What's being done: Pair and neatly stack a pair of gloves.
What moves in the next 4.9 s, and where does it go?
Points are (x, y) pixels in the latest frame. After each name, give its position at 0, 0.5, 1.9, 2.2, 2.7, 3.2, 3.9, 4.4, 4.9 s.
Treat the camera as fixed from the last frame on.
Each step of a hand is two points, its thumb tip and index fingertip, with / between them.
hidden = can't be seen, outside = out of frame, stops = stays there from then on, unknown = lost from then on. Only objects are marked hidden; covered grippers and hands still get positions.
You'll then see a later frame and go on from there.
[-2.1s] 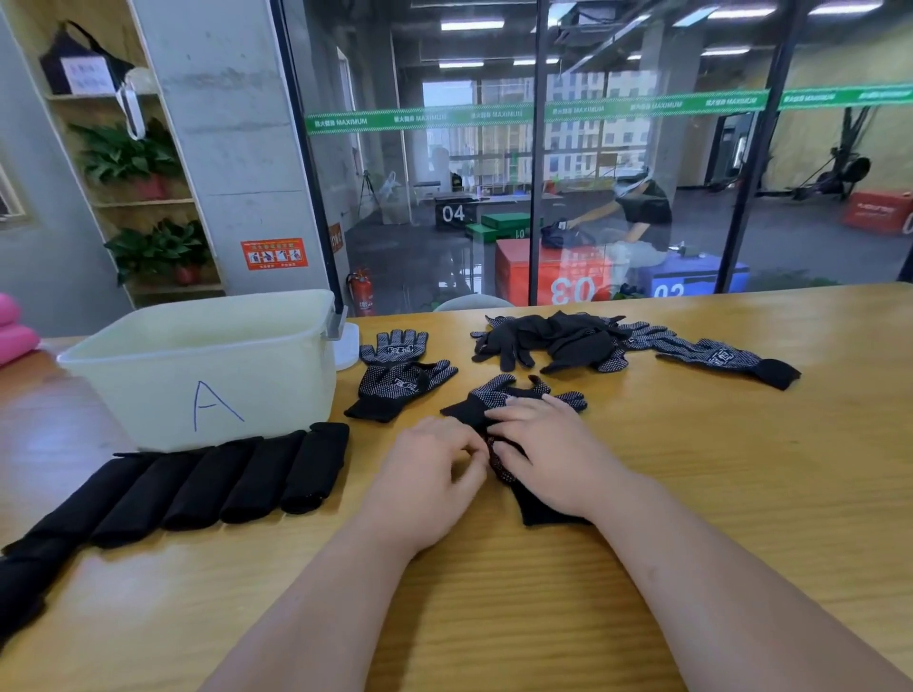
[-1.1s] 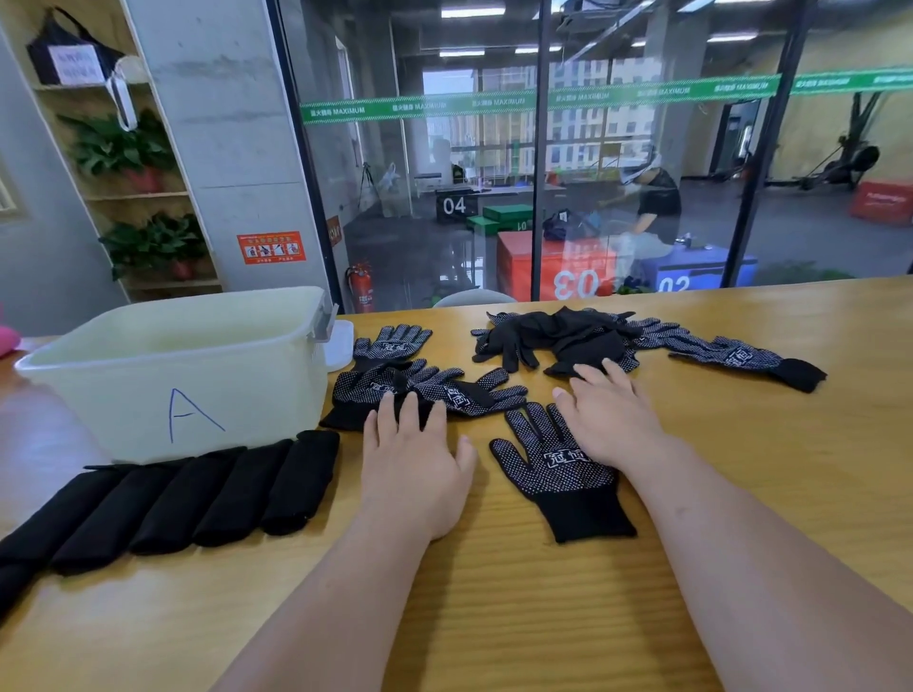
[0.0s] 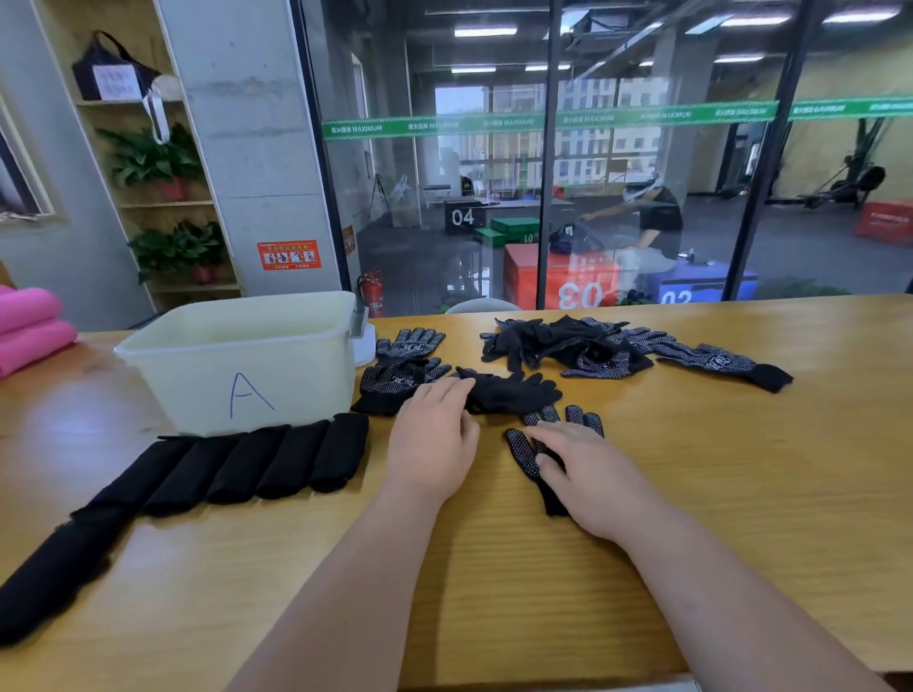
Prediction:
black dotted grip glove: (553, 459) (554, 469) (552, 479) (550, 480) (559, 526) (551, 546) (537, 509) (530, 497) (533, 528)
black dotted grip glove: (506, 392) (459, 418) (455, 517) (458, 503) (443, 538) (428, 553) (423, 538) (421, 531) (553, 516)
left hand: (463, 409)/(469, 375) (418, 378)/(429, 354) (464, 460)/(438, 430) (488, 465)/(446, 426) (483, 496)/(447, 445) (454, 513)/(443, 467) (454, 547)/(446, 504) (447, 549)/(438, 551) (521, 478)/(523, 488)
right hand: (541, 450)/(527, 420) (551, 446)/(532, 457) (533, 453)/(533, 421) (516, 464)/(529, 421) (520, 513)/(534, 454) (553, 503)/(532, 499) (545, 526)/(525, 509) (549, 515)/(532, 491) (570, 486)/(553, 528)

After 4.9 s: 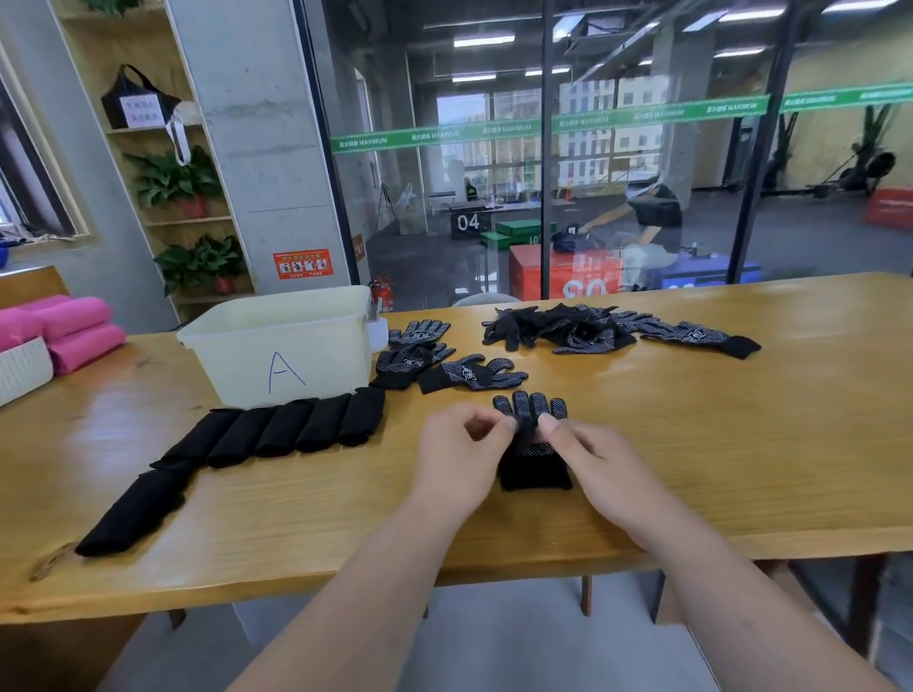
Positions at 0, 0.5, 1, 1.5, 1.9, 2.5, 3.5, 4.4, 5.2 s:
black dotted grip glove: (535, 449) (535, 449) (535, 449) (535, 449) (535, 449) (535, 449) (535, 449) (535, 449) (505, 440)
black dotted grip glove: (529, 435) (556, 434) (559, 438) (555, 425) (523, 385) (495, 337) (505, 438) (503, 442) (504, 434)
left hand: (508, 418)/(510, 426) (515, 458)/(485, 392) (493, 474)/(473, 408) (499, 475)/(464, 404) (495, 475)/(459, 398) (496, 483)/(457, 395) (499, 484)/(454, 394) (498, 472)/(474, 430) (470, 435)/(451, 394)
right hand: (544, 416)/(534, 454) (607, 404)/(596, 408) (610, 408)/(605, 399) (583, 391)/(571, 375) (542, 331)/(533, 316) (512, 362)/(498, 351) (521, 480)/(513, 471) (498, 436)/(496, 420) (456, 421)/(478, 387)

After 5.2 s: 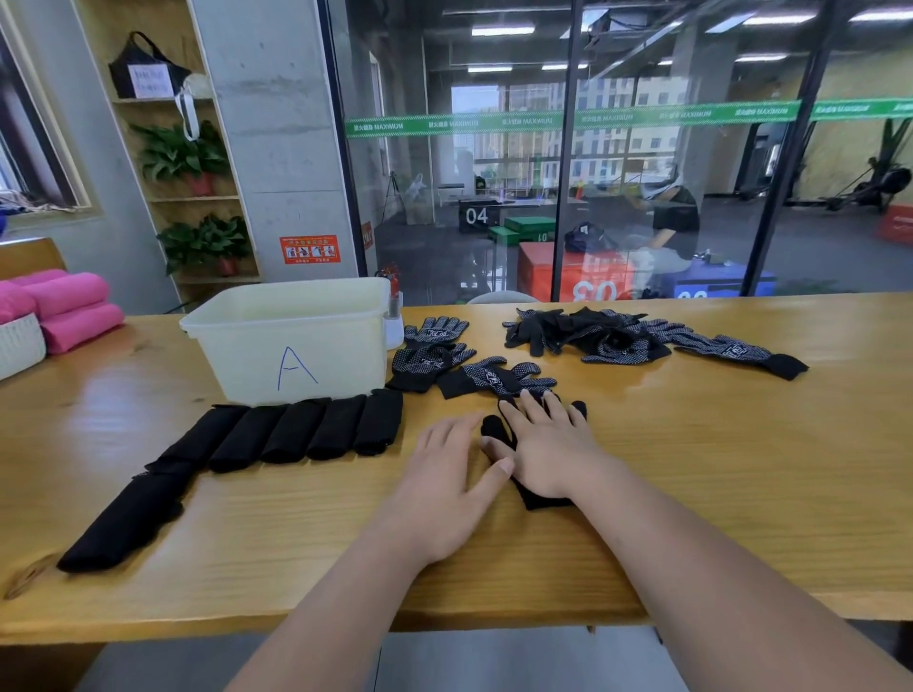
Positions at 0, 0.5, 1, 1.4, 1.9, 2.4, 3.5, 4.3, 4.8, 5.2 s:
black dotted grip glove: (539, 459) (542, 486) (547, 481) (540, 480) (538, 474) (538, 467) (536, 473) (533, 461) (536, 475) (536, 471)
black dotted grip glove: (535, 451) (535, 477) (540, 471) (536, 469) (535, 464) (535, 457) (533, 465) (530, 455) (533, 469) (533, 465)
left hand: (506, 456)/(482, 406) (482, 453)/(487, 420) (532, 493)/(501, 434) (536, 506)/(526, 464) (536, 520)/(527, 498) (531, 512)/(522, 484) (511, 485)/(515, 474) (513, 478)/(514, 448) (502, 470)/(514, 452) (511, 480)/(513, 458)
right hand: (483, 435)/(506, 396) (519, 418)/(517, 392) (550, 476)/(547, 431) (550, 491)/(542, 476) (547, 526)/(543, 501) (556, 498)/(557, 489) (557, 491)/(551, 479) (560, 480)/(545, 458) (567, 473)/(559, 451) (572, 481)/(558, 470)

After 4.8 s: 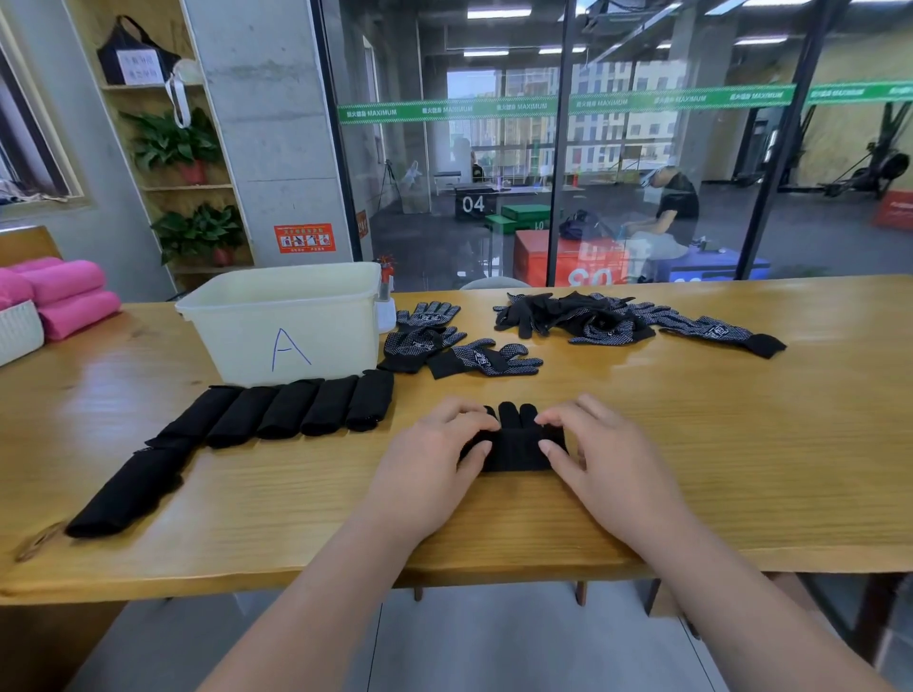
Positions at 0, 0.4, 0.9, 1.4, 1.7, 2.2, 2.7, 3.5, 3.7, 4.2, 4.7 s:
black dotted grip glove: (515, 442) (516, 439) (516, 437) (517, 450) (523, 445) (512, 433) (518, 443) (506, 453) (489, 460) (316, 494) (213, 504)
black dotted grip glove: (515, 439) (516, 436) (516, 434) (517, 450) (523, 445) (512, 433) (518, 443) (506, 453) (489, 460) (316, 494) (213, 504)
left hand: (485, 441)/(497, 424) (494, 450)/(497, 430) (488, 449)/(493, 419) (488, 434)/(486, 405) (504, 441)/(502, 412) (519, 474)/(502, 410) (507, 453)/(496, 403) (484, 443)/(482, 408) (439, 458)/(433, 423) (268, 495)/(269, 459) (131, 483)/(137, 451)
right hand: (547, 443)/(539, 423) (552, 451)/(539, 441) (538, 452)/(533, 424) (551, 431)/(551, 420) (561, 430)/(563, 411) (524, 461)/(518, 410) (538, 444)/(523, 431) (521, 460)/(510, 414) (498, 470)/(489, 419) (317, 502)/(326, 443) (207, 509)/(235, 449)

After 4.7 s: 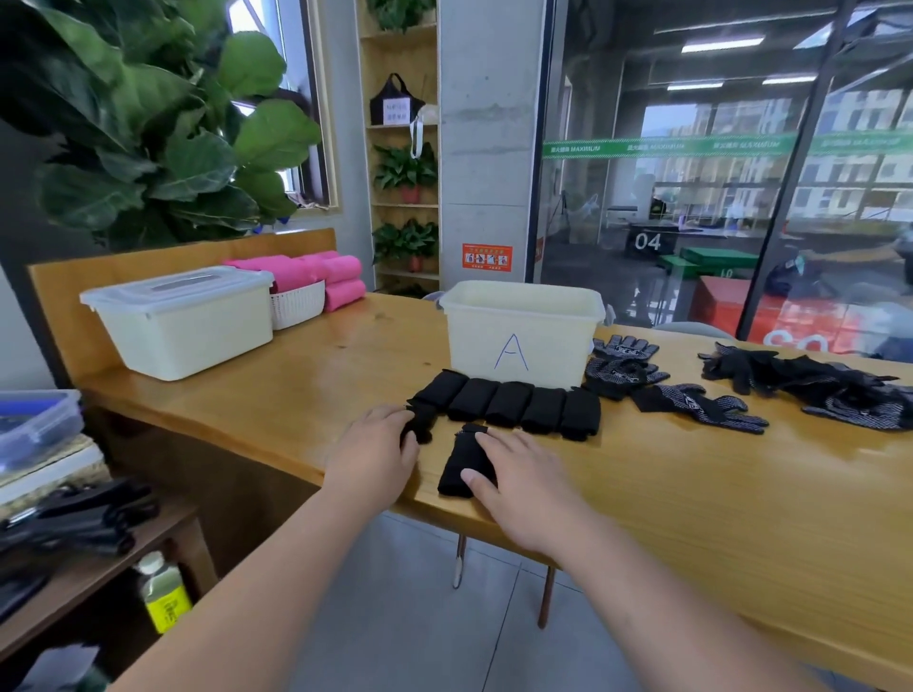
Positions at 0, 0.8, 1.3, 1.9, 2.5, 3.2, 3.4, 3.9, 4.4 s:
black dotted grip glove: (466, 462) (436, 444) (452, 441) stops
black dotted grip glove: (466, 462) (436, 444) (452, 441) stops
black dotted grip glove: (699, 407) (699, 407) (699, 407) (699, 407) (699, 407) (707, 416) (711, 417) (749, 430) (762, 433)
left hand: (409, 428)/(410, 406) (402, 427)/(407, 411) (482, 428)/(476, 403) (689, 452)/(678, 418) (706, 424)/(679, 399) (709, 431)/(702, 416) (713, 431)/(707, 417) (741, 447)/(738, 430) (748, 449)/(748, 442)
right hand: (466, 464)/(479, 424) (441, 434)/(458, 411) (502, 441)/(514, 411) (717, 455)/(724, 433) (741, 438)/(730, 408) (751, 437)/(736, 431) (770, 438)/(745, 427) (808, 419)/(807, 392) (809, 425)/(811, 412)

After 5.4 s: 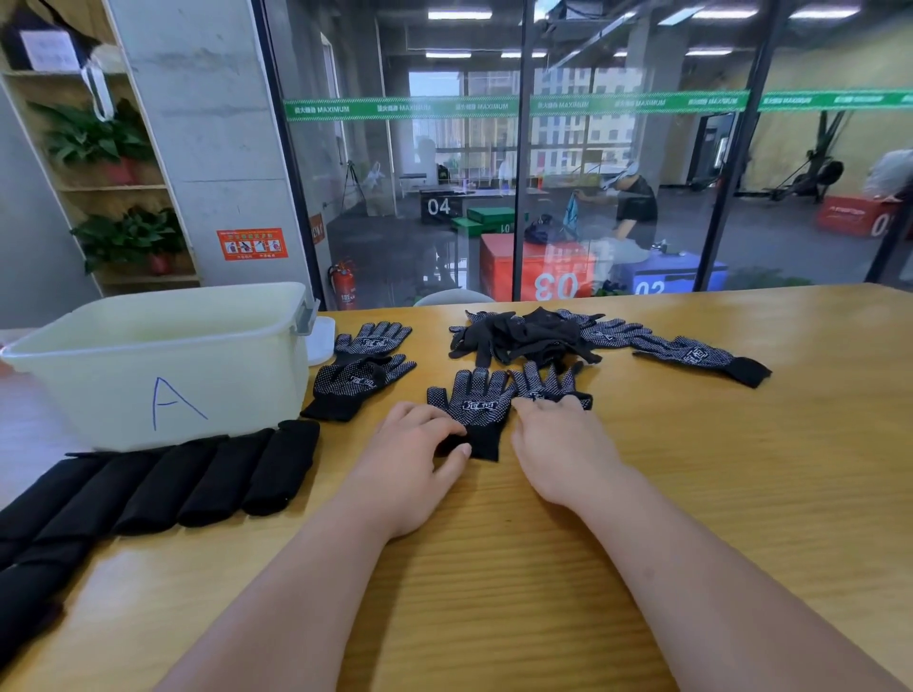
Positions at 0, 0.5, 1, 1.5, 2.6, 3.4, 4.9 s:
black dotted grip glove: (475, 411) (472, 416) (472, 422) (454, 414) (436, 419) (431, 446) (410, 525)
black dotted grip glove: (549, 391) (551, 404) (505, 421) (494, 420) (484, 421) (527, 435) (538, 514)
left hand: (467, 441)/(466, 424) (458, 440)/(456, 418) (476, 450)/(476, 422) (450, 433)/(455, 414) (433, 425)/(428, 428) (446, 430)/(447, 404) (458, 489)/(427, 438)
right hand: (522, 423)/(522, 402) (542, 407)/(552, 383) (529, 365)/(524, 362) (501, 439)/(499, 405) (493, 438)/(520, 440) (503, 422)/(509, 395) (479, 486)/(502, 435)

